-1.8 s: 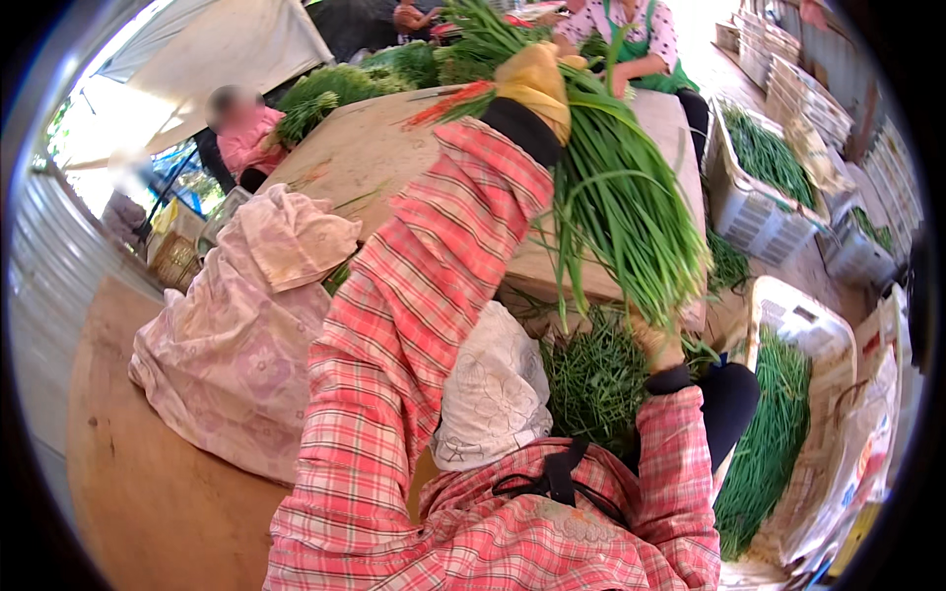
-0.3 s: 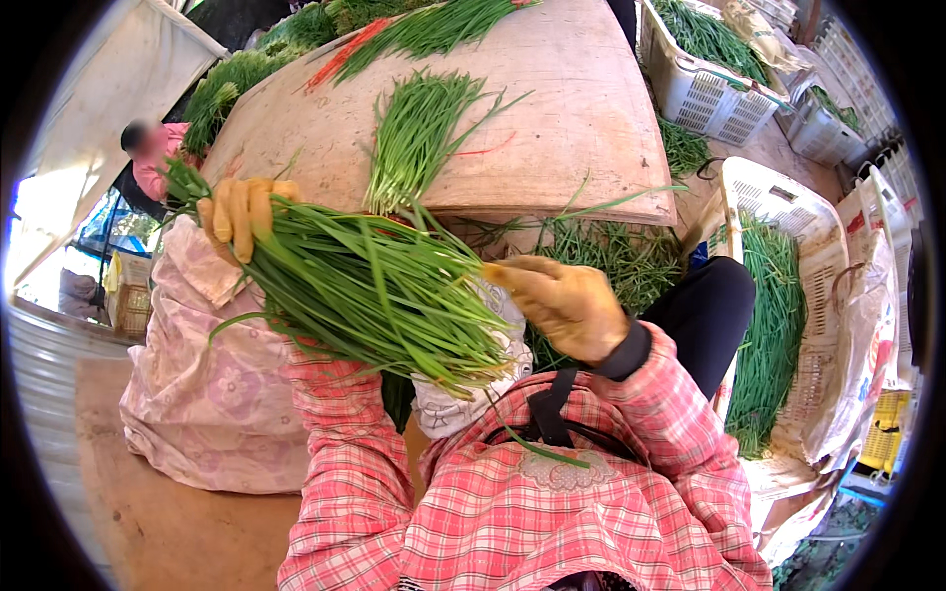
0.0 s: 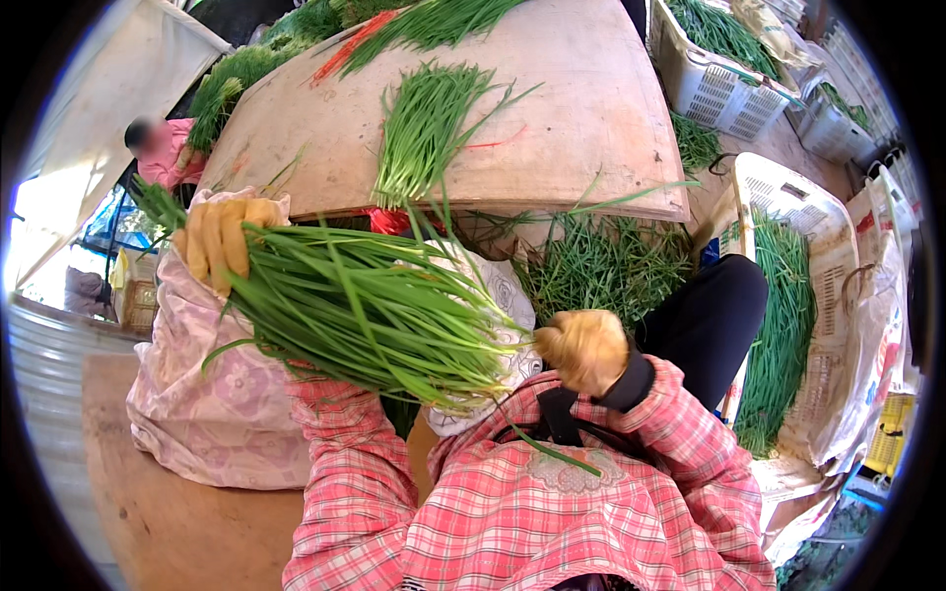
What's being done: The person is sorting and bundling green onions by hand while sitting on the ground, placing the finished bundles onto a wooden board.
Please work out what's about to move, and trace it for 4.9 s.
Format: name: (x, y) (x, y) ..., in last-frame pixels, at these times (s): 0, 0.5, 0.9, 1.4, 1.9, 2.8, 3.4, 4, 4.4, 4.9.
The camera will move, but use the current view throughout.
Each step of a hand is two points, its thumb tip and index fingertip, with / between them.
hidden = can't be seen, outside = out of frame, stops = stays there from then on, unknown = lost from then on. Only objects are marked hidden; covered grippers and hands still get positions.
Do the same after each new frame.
bunch of green onions: (362, 303) (392, 354) (386, 326) (403, 329) (404, 318) (436, 284) (380, 267) (398, 288) (408, 296) (397, 293)
left hand: (183, 241)/(204, 287) (184, 323)/(210, 355) (182, 281)/(215, 326) (220, 267)/(249, 315) (204, 267)/(235, 311) (294, 166)/(301, 197) (253, 176)/(256, 203) (292, 248)/(307, 247) (309, 284)/(322, 275) (305, 285)/(322, 278)
right hand: (548, 352)/(551, 345) (484, 277)/(456, 243) (582, 303)/(583, 288) (481, 294)/(482, 274) (535, 316)/(534, 305) (583, 333)/(576, 337) (494, 347)/(488, 312) (582, 323)/(607, 264) (554, 332)/(551, 322) (752, 274)/(743, 266)

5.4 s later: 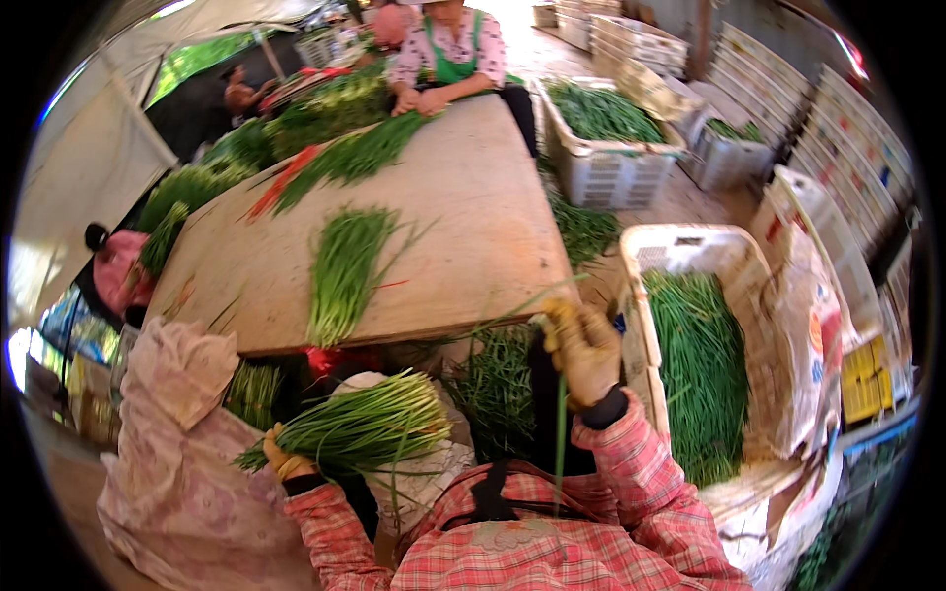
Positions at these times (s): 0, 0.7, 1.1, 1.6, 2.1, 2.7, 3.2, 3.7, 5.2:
bunch of green onions: (359, 426) (343, 418) (362, 425) (368, 421) (365, 429) (367, 432) (389, 434) (359, 444) (382, 435)
left hand: (271, 423)/(277, 431) (263, 421)/(278, 415) (278, 423)/(288, 426) (285, 439)/(289, 436) (278, 433)/(288, 430) (274, 432)/(284, 426) (288, 431)/(297, 429) (268, 425)/(281, 444) (287, 440)/(294, 440)
right hand: (561, 314)/(546, 310) (550, 383)/(561, 374) (645, 370)/(655, 364) (436, 439)/(444, 401) (440, 441)/(419, 390) (443, 413)/(433, 371) (519, 334)/(509, 343) (381, 405)/(388, 370) (466, 420)/(467, 377)

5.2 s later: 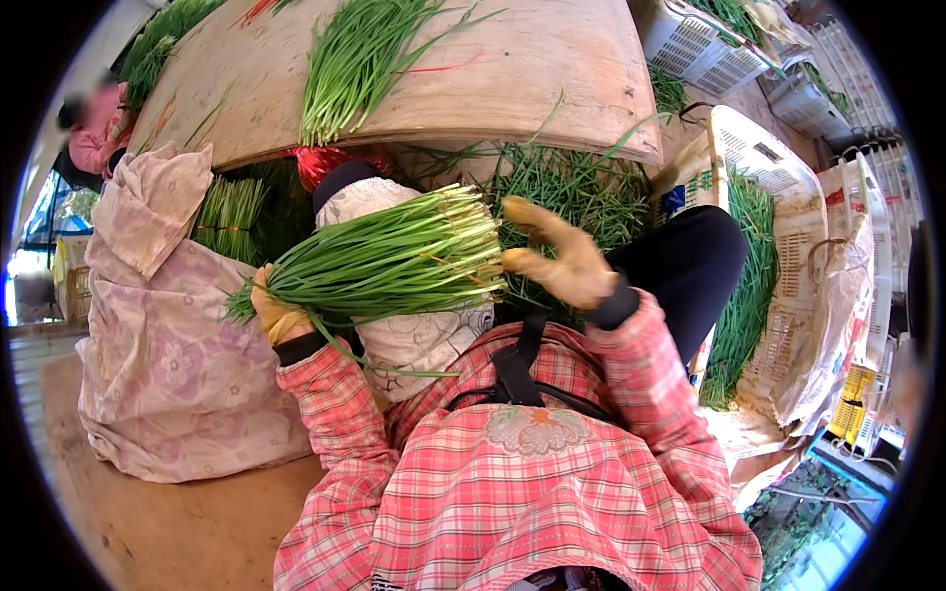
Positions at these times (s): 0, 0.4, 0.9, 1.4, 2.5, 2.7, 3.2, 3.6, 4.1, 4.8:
bunch of green onions: (381, 260) (377, 262) (383, 268) (384, 262) (385, 282) (381, 282) (389, 298) (392, 302) (379, 303) (369, 301)
left hand: (265, 269)/(272, 267) (259, 279)/(270, 282) (266, 278)/(277, 279) (266, 275)/(277, 270) (256, 272)/(269, 291) (258, 269)/(274, 282) (263, 274)/(283, 299) (267, 277)/(285, 301) (264, 290)/(278, 311) (259, 286)/(276, 290)
right hand: (507, 261)/(516, 202) (522, 267)/(527, 246) (448, 335)/(443, 321) (484, 270)/(504, 231) (538, 264)/(546, 243) (454, 286)/(449, 263) (477, 302)/(467, 291) (490, 294)/(485, 286) (661, 211)/(647, 215) (462, 293)/(460, 276)

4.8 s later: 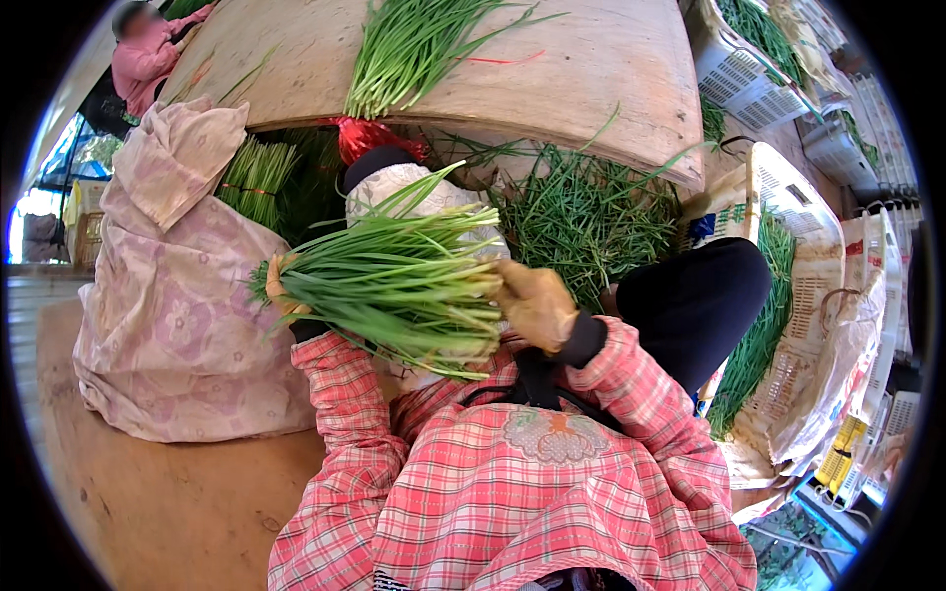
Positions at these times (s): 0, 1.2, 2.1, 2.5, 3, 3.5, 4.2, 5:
bunch of green onions: (392, 284) (412, 256) (404, 265) (406, 257) (395, 248) (406, 250) (400, 236) (414, 260)
left hand: (280, 253)/(297, 259) (279, 250)/(289, 251) (290, 248)/(303, 240) (290, 252)/(300, 240) (282, 251)/(293, 238) (285, 254)/(297, 242) stops
right hand: (494, 289)/(493, 271) (522, 284)/(532, 244) (493, 263)/(506, 257) (650, 237)/(654, 235) (491, 282)/(502, 220) (488, 315)/(495, 263) (482, 268)/(495, 221) (515, 338)/(519, 329)

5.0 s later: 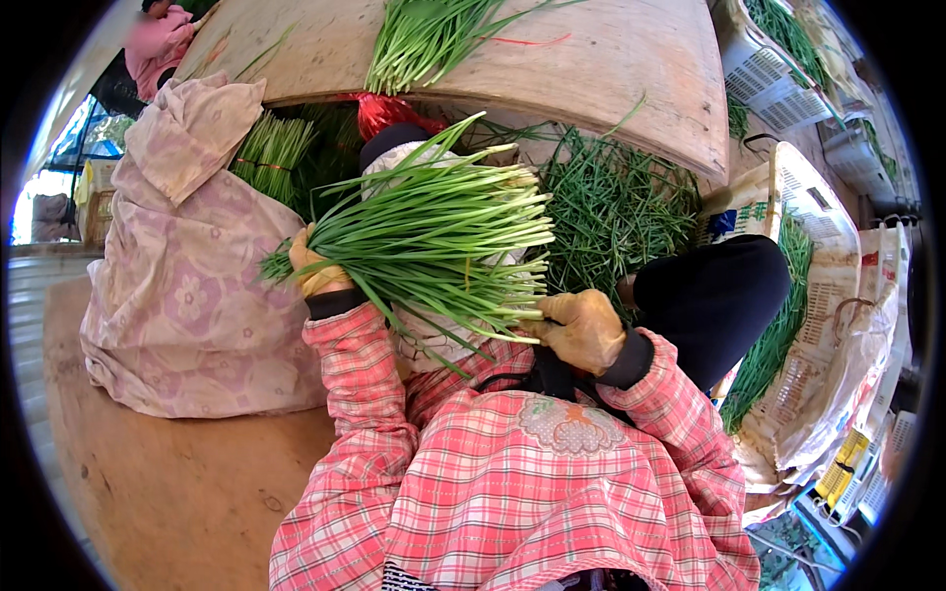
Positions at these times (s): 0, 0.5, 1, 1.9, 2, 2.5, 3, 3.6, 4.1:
bunch of green onions: (432, 239) (427, 225) (427, 219) stops
right hand: (532, 323)/(537, 313) (488, 260)/(513, 250) (502, 247)/(510, 243) (539, 263)/(543, 269) (553, 259)/(555, 265) (506, 286)/(519, 254) (535, 298)/(531, 270) (530, 241)/(519, 249) (556, 249)/(561, 225)

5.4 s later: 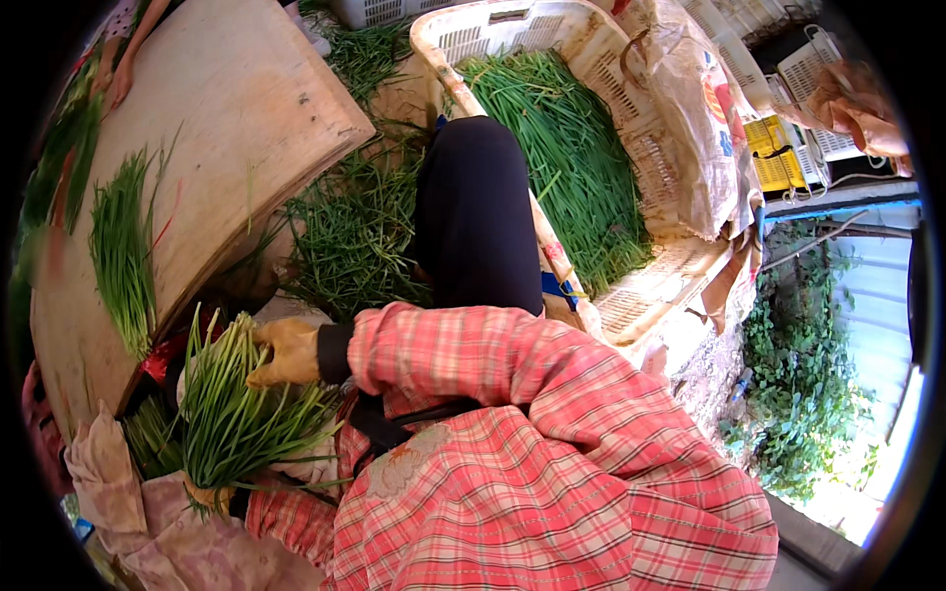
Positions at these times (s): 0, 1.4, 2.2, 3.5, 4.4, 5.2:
bunch of green onions: (239, 411) (273, 401) (273, 417) (270, 422) (281, 419) (276, 427)
left hand: (185, 445)/(192, 440) (197, 468)/(204, 465) (188, 474)/(209, 481) (181, 464)/(203, 474) (188, 462)/(208, 470) (186, 472)/(208, 479)
right hand: (262, 381)/(265, 358) (336, 326)/(338, 302) (319, 333)/(324, 314) (325, 333)/(334, 336) (299, 327)/(312, 317) (277, 371)/(279, 360)

